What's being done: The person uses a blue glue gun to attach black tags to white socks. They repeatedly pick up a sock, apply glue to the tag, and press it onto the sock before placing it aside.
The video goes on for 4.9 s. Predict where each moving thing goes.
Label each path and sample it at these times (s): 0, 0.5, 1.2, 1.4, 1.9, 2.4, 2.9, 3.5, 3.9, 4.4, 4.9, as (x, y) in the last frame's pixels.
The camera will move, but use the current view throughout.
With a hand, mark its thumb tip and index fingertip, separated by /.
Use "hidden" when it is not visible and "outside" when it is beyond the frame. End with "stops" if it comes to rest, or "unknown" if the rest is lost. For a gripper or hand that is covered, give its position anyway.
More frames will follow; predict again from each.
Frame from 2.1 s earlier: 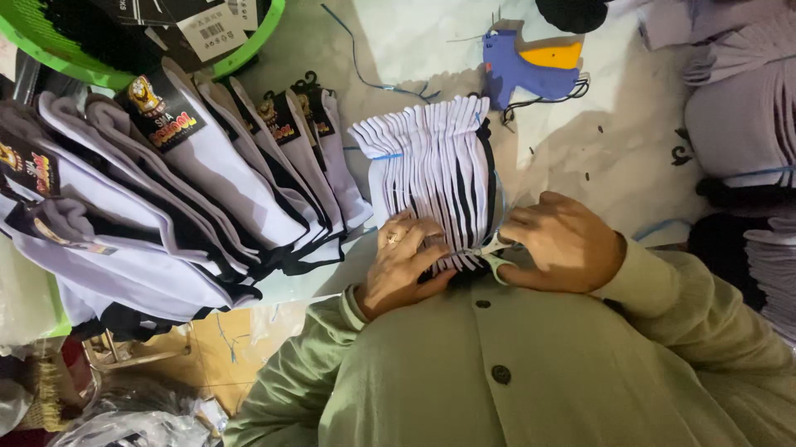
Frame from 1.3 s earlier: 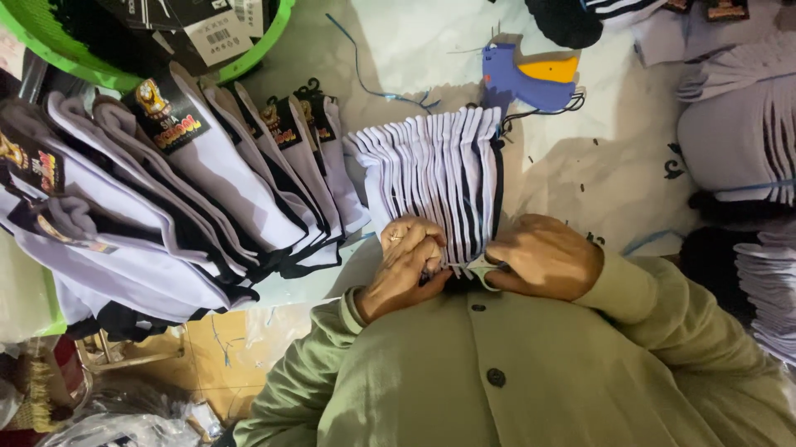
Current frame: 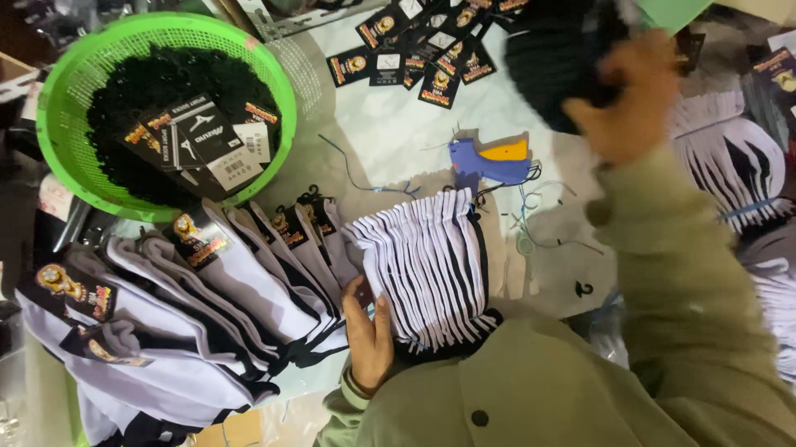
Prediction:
stack of white socks: (423, 271) (422, 272) (407, 274) (401, 273) (388, 262) (389, 256) (387, 255) (388, 249) (392, 259) (396, 248) (399, 248)
tied black and white sock bundle: (572, 56) (648, 89) (747, 133) stops
pile of black sock labels: (423, 50) (423, 50) (423, 50) (423, 50) (421, 13) (426, 52) (409, 64) (422, 66) stops
left hand: (377, 300)/(362, 280) (364, 300)/(363, 277) (420, 297)/(398, 263) (414, 297)/(394, 265) (400, 291)/(378, 263) (401, 289)/(381, 260) (398, 291)/(378, 262) (400, 285)/(377, 259) (402, 289)/(343, 250) (411, 284)/(357, 252) (412, 289)/(360, 252)

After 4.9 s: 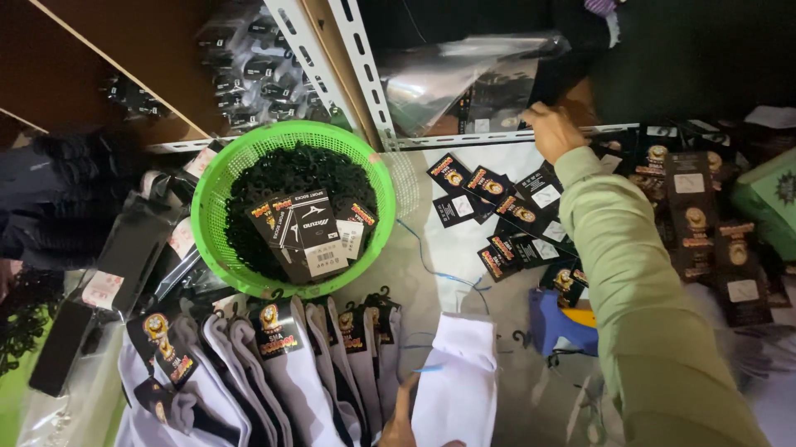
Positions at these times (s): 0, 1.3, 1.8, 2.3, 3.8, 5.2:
blue tagging gun: (562, 325) (566, 318) (579, 289) (572, 239) outside outside
stack of white socks: (456, 382) outside outside outside stops
black sock label: hidden hidden hidden (538, 217) outside (498, 426)
left hand: (461, 439)/(415, 371) outside/(439, 397) outside/(458, 441) outside/(487, 445) outside outside
right hand: (544, 126)/(518, 116) (603, 345)/(592, 315) (578, 313)/(564, 292) (577, 256)/(579, 239) outside outside

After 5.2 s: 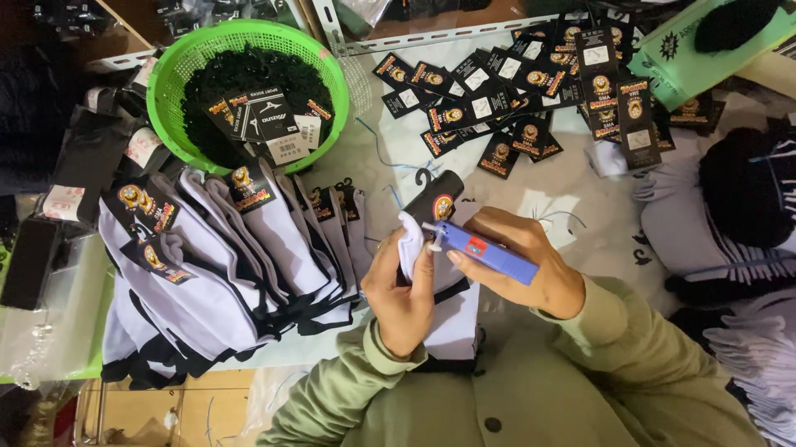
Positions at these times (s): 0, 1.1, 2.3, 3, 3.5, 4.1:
blue tagging gun: (485, 251) (527, 248) (509, 138) (633, 143) (532, 212) (545, 199)
white sock pair: (429, 263) (389, 249) (358, 255) stops
white sock pair: hidden (446, 286) (452, 276) (453, 278) (467, 278) (449, 260)
black sock label: (435, 202) (351, 198) (356, 205) stops
black sock label: hidden hidden (510, 158) (577, 151) (477, 233) (475, 218)
left hand: (426, 244)/(416, 229) (347, 232)/(337, 214) (444, 263)/(440, 240) (451, 266)/(437, 246) (455, 268)/(461, 218) (456, 237)/(446, 218)
right hand: (458, 247)/(471, 249) (496, 262)/(507, 252) (512, 147)/(515, 135) (637, 144)/(600, 122) (482, 223)/(479, 188) (496, 208)/(517, 164)

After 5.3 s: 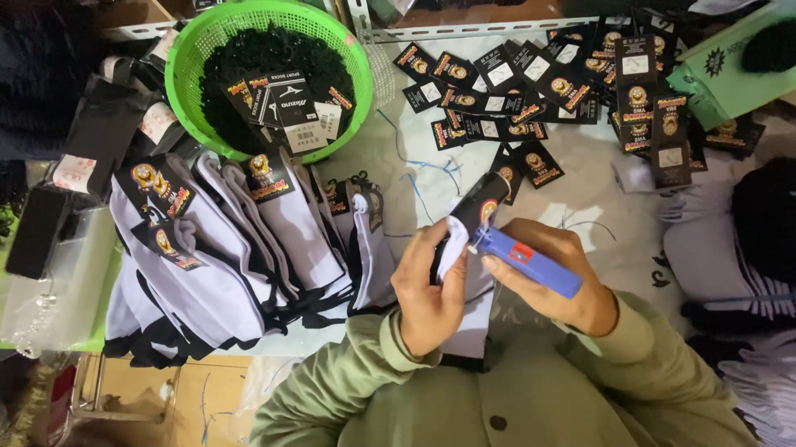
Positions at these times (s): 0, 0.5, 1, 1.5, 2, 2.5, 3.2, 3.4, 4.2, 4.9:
blue tagging gun: (525, 260) (524, 249) (525, 252) (514, 247) (625, 167) (511, 171) (654, 173) (637, 250) (561, 236) (508, 260)
white sock pair: (460, 263) (476, 259) (480, 268) (481, 272) (384, 269) (419, 255) stops
white sock pair: hidden hidden hidden hidden (459, 275) (464, 274) (471, 260) (482, 273) (475, 276) (458, 269)
black sock label: (481, 202) (478, 194) (463, 201) (456, 201) (368, 215) (410, 227) stops
black sock label: (505, 171) (505, 171) (505, 171) (505, 171) (505, 171) (510, 190) (600, 179) (558, 229) (500, 239) (467, 207)
left hand: (461, 244)/(450, 221) (465, 247)/(453, 207) (471, 244)/(494, 226) (467, 246)/(462, 213) (365, 233)/(343, 199) (451, 264)/(442, 242) (466, 263)/(456, 252) (468, 265)/(472, 235) (474, 256)/(468, 233) (455, 243)/(437, 221)
right hand: (488, 251)/(496, 251) (493, 246)/(499, 246) (497, 249)/(498, 268) (494, 240)/(493, 278) (581, 170)/(589, 165) (522, 183)/(510, 159) (622, 193)/(613, 169) (560, 229)/(568, 222) (503, 242)/(528, 208) (479, 253)/(491, 254)

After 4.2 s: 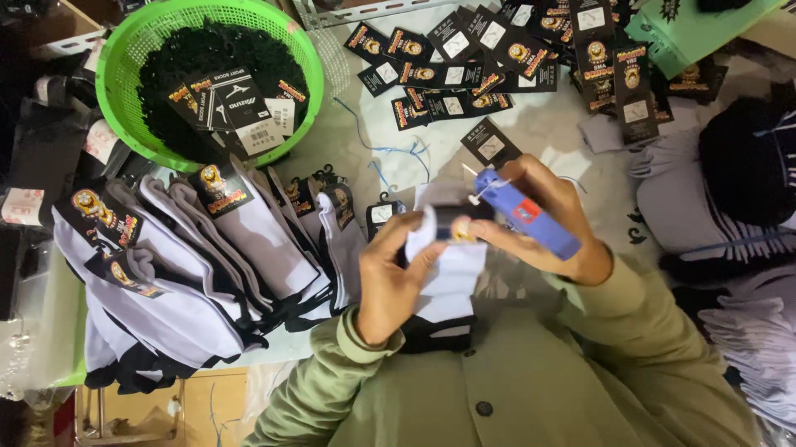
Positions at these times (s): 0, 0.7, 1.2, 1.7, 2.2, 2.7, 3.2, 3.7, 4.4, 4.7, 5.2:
blue tagging gun: (526, 214) (477, 243) (478, 249) (489, 247) (488, 248) (509, 265) (526, 168) (530, 149) (610, 156) (541, 228) (542, 227)
white sock pair: (445, 264) (424, 260) (403, 243) (389, 239) (394, 263) (393, 305) (366, 273) (358, 272) stops
white sock pair: hidden hidden hidden hidden hidden hidden (440, 261) (445, 257) (445, 258) (461, 275) (465, 276)
black sock label: (460, 226) (425, 196) (423, 193) (403, 190) (403, 215) (425, 240) (346, 206) (358, 227) stops
black sock label: (493, 147) (493, 147) (493, 147) (493, 147) (493, 147) (493, 147) (506, 152) (515, 172) (553, 172) (489, 219) (493, 251)
left hand: (444, 243)/(435, 220) (424, 232)/(403, 212) (419, 230)/(402, 206) (443, 230)/(445, 223) (438, 252)/(440, 228) (416, 264)/(390, 233) (355, 241)/(345, 207) (432, 245)/(431, 231) (440, 255)/(427, 237) (458, 266)/(460, 219) (462, 266)/(447, 232)
right hand: (469, 227)/(490, 188) (447, 240)/(460, 239) (445, 241)/(455, 237) (447, 249)/(464, 245) (459, 248)/(467, 271) (498, 279)/(492, 279) (516, 178)/(522, 159) (524, 163)/(526, 149) (551, 161)/(559, 146) (484, 224)/(490, 197) (485, 253)/(502, 216)

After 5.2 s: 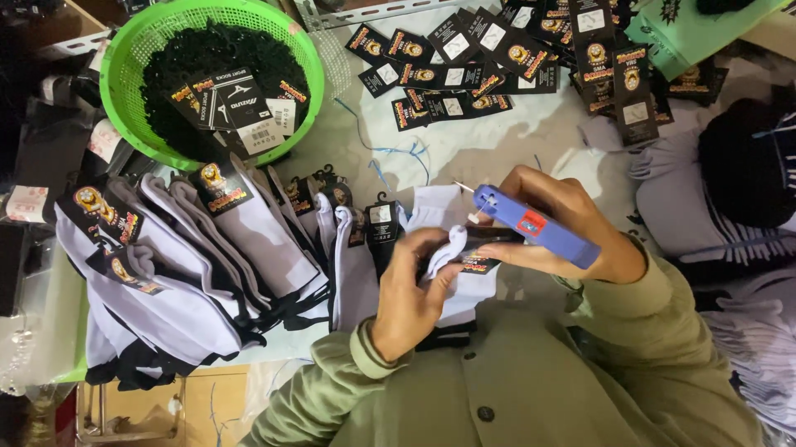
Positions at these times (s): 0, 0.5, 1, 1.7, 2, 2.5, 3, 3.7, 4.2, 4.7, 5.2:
blue tagging gun: (535, 226) (488, 259) (481, 244) (478, 248) (560, 225) (464, 119) (506, 137) (577, 181) (506, 213) (490, 241) (465, 234)
white sock pair: (460, 276) (425, 263) (435, 264) (441, 270) (386, 249) (337, 251) (326, 250) stops
white sock pair: hidden hidden hidden hidden hidden (434, 259) (442, 256) (442, 250) (447, 267) (419, 250) (423, 252)
black sock label: (483, 248) (415, 207) (438, 197) (427, 211) (349, 199) (316, 204) stops
black sock label: hidden hidden hidden (470, 104) (470, 104) (485, 93) (524, 92) (506, 180) (448, 238) (403, 196) (416, 191)
left hand: (457, 265)/(442, 231) (409, 235)/(406, 232) (430, 241)/(412, 219) (434, 247)/(428, 216) (347, 230)/(297, 207) (364, 237)/(339, 212) (434, 244)/(428, 221) (439, 241)/(430, 225) (441, 264)/(439, 211) (405, 222)/(401, 215) (417, 230)/(404, 210)
right hand: (478, 252)/(496, 215) (461, 259)/(473, 250) (457, 243)/(466, 243) (463, 235)/(466, 267) (516, 231)/(513, 231) (470, 128)/(471, 102) (520, 151)/(514, 126) (514, 185)/(521, 170) (463, 218)/(473, 186) (453, 243)/(469, 224) (439, 236)/(453, 235)

